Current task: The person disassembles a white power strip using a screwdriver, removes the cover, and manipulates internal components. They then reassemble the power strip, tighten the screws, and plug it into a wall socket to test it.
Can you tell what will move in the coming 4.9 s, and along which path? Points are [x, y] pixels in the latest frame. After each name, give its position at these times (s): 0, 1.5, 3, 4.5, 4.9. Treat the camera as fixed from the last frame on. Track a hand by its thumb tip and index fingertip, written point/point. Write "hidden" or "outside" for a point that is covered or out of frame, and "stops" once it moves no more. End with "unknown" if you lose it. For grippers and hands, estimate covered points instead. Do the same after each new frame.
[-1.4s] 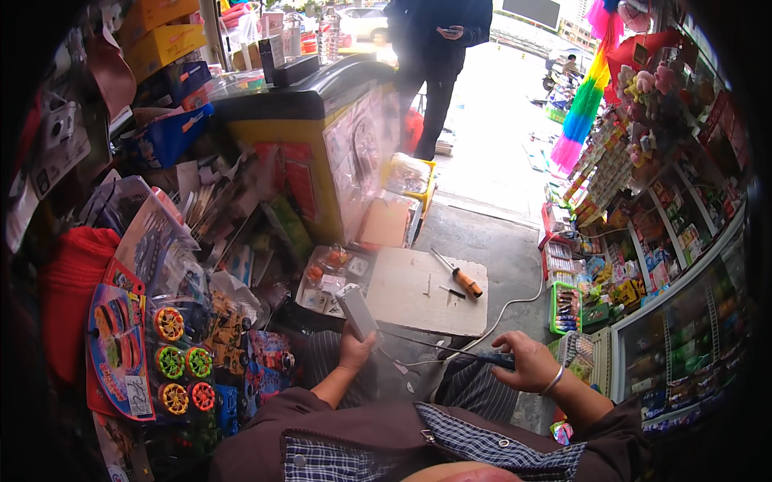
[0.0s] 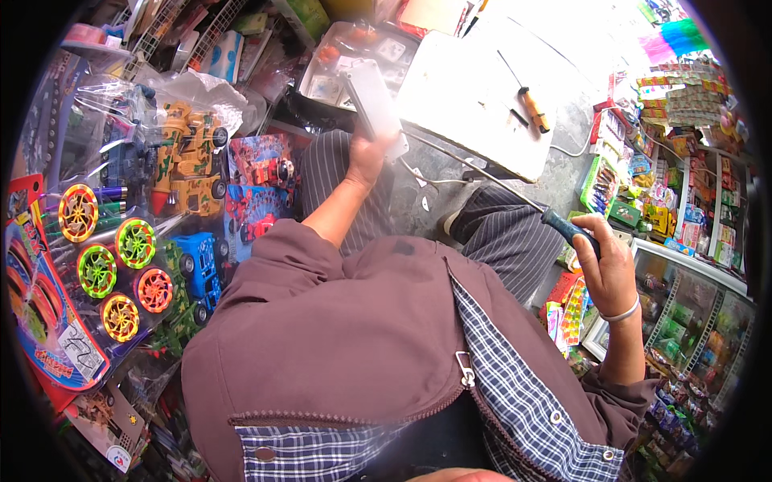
white power strip with blue sockets: [376, 108] [386, 110] [396, 110] [394, 112] [405, 115]
long screwdriver with dark green handle: [519, 196] [530, 205] [513, 204] [507, 213] [508, 216]
left hand: [394, 132]/[388, 111] [401, 138]/[391, 116] [405, 140]/[396, 120] [404, 141]/[397, 124] [406, 146]/[398, 127]
right hand: [575, 243]/[582, 222] [562, 234]/[570, 217] [550, 248]/[557, 230] [549, 254]/[552, 238] [548, 255]/[552, 236]

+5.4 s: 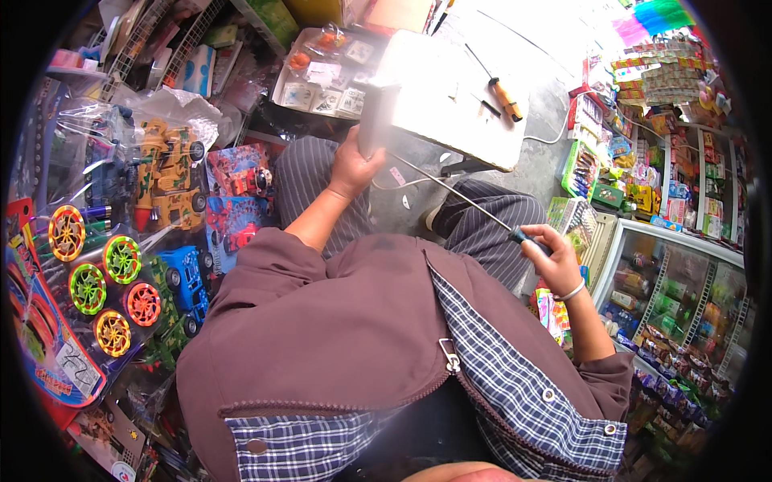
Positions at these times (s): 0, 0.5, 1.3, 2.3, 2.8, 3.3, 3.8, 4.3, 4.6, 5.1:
white power strip with blue sockets: [378, 118] [365, 120] [345, 103] [358, 101] [376, 96] [376, 94] [378, 97] [369, 100] [356, 101] [357, 82]
long screwdriver with dark green handle: [482, 211] [472, 218] [441, 101] [435, 96] [435, 96] [435, 96] [435, 96] [440, 105] [447, 105] [460, 176]
left hand: [380, 150]/[369, 128] [371, 152]/[361, 128] [353, 121]/[360, 110] [354, 107]/[374, 104] [357, 109]/[370, 112] [358, 107]/[376, 114] [358, 107]/[376, 110] [349, 109]/[375, 108] [338, 102]/[366, 97] [338, 84]/[366, 83]
right hand: [523, 246]/[522, 235] [519, 254]/[511, 246] [463, 126]/[470, 117] [410, 116]/[414, 116] [373, 130]/[378, 140] [369, 128]/[377, 134] [375, 125]/[380, 128] [472, 138]/[476, 116] [476, 141]/[480, 126] [509, 221]/[514, 203]

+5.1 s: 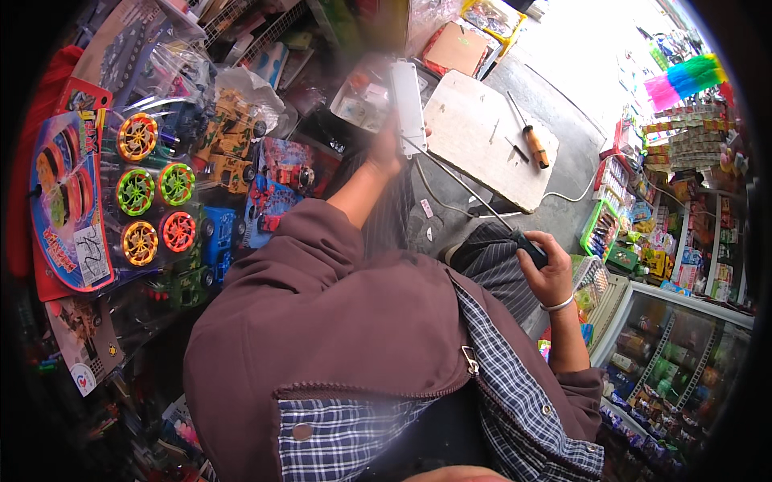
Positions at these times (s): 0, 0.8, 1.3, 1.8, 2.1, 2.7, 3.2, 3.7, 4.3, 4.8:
white power strip with blue sockets: [409, 108] [410, 110] [408, 115] [409, 114] [409, 116] [417, 124] [435, 111] [452, 110] [445, 111] [442, 118]
long screwdriver with dark green handle: [485, 205] [503, 192] [502, 195] [500, 202] [499, 209] [503, 223] [511, 239] [515, 247] [512, 243] [520, 236]
left hand: [392, 106]/[416, 111] [397, 115]/[413, 115] [398, 125]/[406, 121] [400, 123]/[405, 117] [399, 126]/[406, 120] [408, 135]/[410, 127] [427, 130]/[427, 115] [435, 134]/[441, 119] [427, 138]/[429, 121] [433, 129]/[432, 119]
right hand: [523, 253]/[529, 236] [552, 237]/[554, 216] [551, 231]/[554, 224] [539, 246]/[544, 231] [537, 249]/[540, 232] [540, 264]/[546, 252] [544, 281]/[545, 272] [553, 284]/[544, 277] [551, 280]/[542, 276] [555, 283]/[558, 273]

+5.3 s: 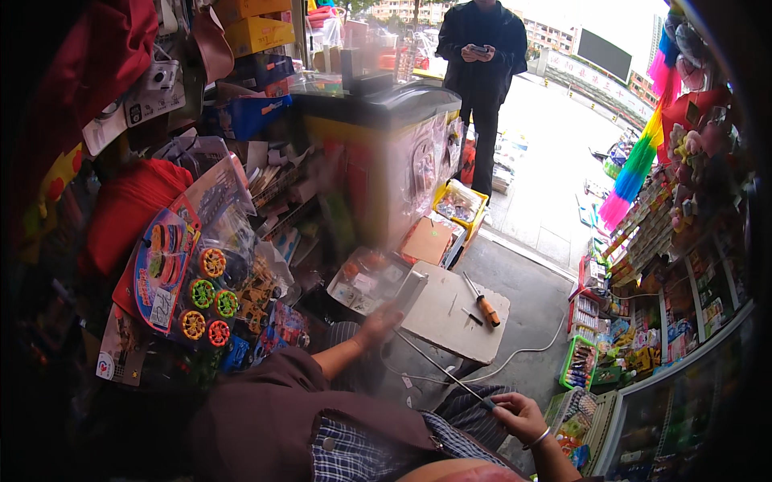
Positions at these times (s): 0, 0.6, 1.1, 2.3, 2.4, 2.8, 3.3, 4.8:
white power strip with blue sockets: [404, 301] [406, 307] [404, 301] [386, 307] [385, 307] [401, 308] [404, 246] [586, 157]
long screwdriver with dark green handle: [458, 382] [457, 387] [460, 387] [437, 307] [443, 310] [441, 312] [441, 312] hidden
left hand: [400, 314]/[399, 300] [399, 324]/[401, 307] [395, 319]/[399, 310] [368, 301]/[394, 305] [368, 301]/[393, 306] [396, 307]/[406, 313] [395, 240]/[417, 239] [595, 156]/[590, 159]
right hand: [497, 407]/[495, 399] [501, 413]/[496, 406] [499, 416]/[495, 407] [451, 334]/[459, 322] [461, 330]/[468, 321] [446, 328]/[451, 315] [479, 356]/[480, 352] [644, 311]/[641, 317]

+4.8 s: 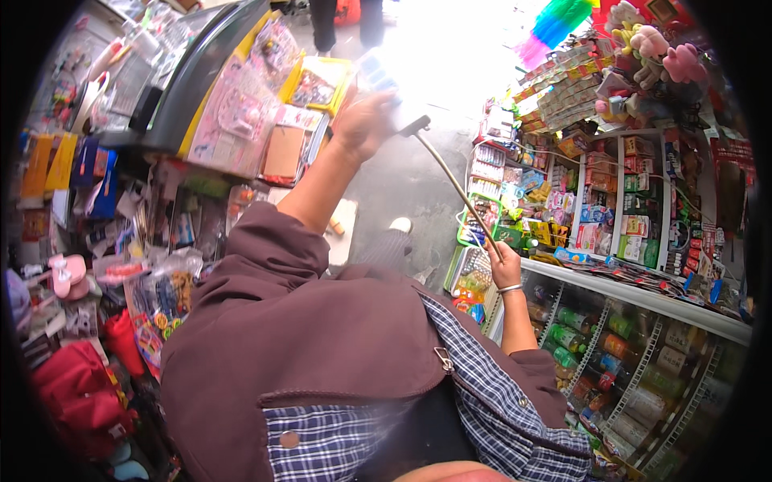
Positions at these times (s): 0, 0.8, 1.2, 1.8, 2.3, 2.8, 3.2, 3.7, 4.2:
white power strip with blue sockets: [382, 90] outside outside outside outside outside outside outside outside
left hand: [392, 92]/[397, 83] outside outside outside outside outside outside outside outside
right hand: [489, 245]/[487, 248] [521, 129]/[522, 136] [523, 96]/[525, 104] [514, 82]/[513, 91] [494, 35]/[493, 44] [498, 1]/[496, 7] outside outside outside

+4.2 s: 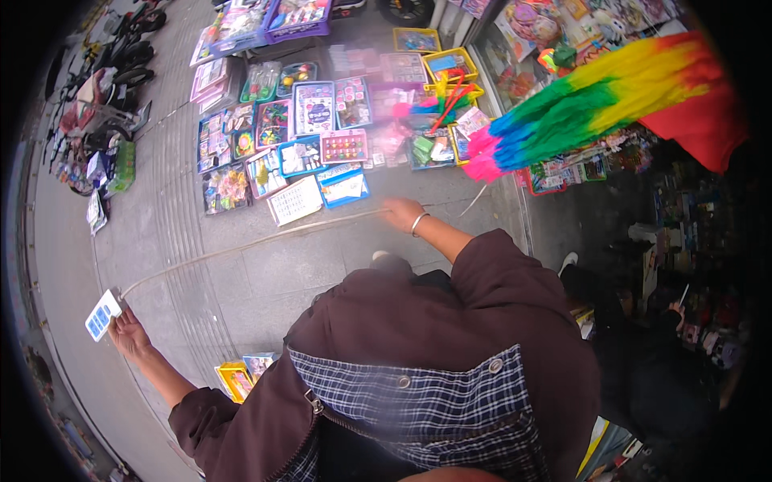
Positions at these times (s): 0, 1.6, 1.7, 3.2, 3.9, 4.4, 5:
white power strip with blue sockets: [104, 315] [152, 90] [156, 88] [187, 63] [196, 79] stops
black plug with cord: hidden hidden hidden [192, 43] [224, 71] [224, 68] [219, 46]
left hand: [110, 317]/[108, 307] [126, 126]/[135, 125] [125, 126]/[132, 125] [193, 57]/[198, 56] [221, 68]/[223, 65] [221, 68]/[223, 67] [220, 38]/[228, 37]
right hand: [379, 215]/[383, 210] [151, 105]/[158, 87] [155, 100]/[162, 83] [189, 59]/[199, 53] [196, 72]/[208, 71] [197, 71]/[208, 70] [197, 78]/[208, 73]

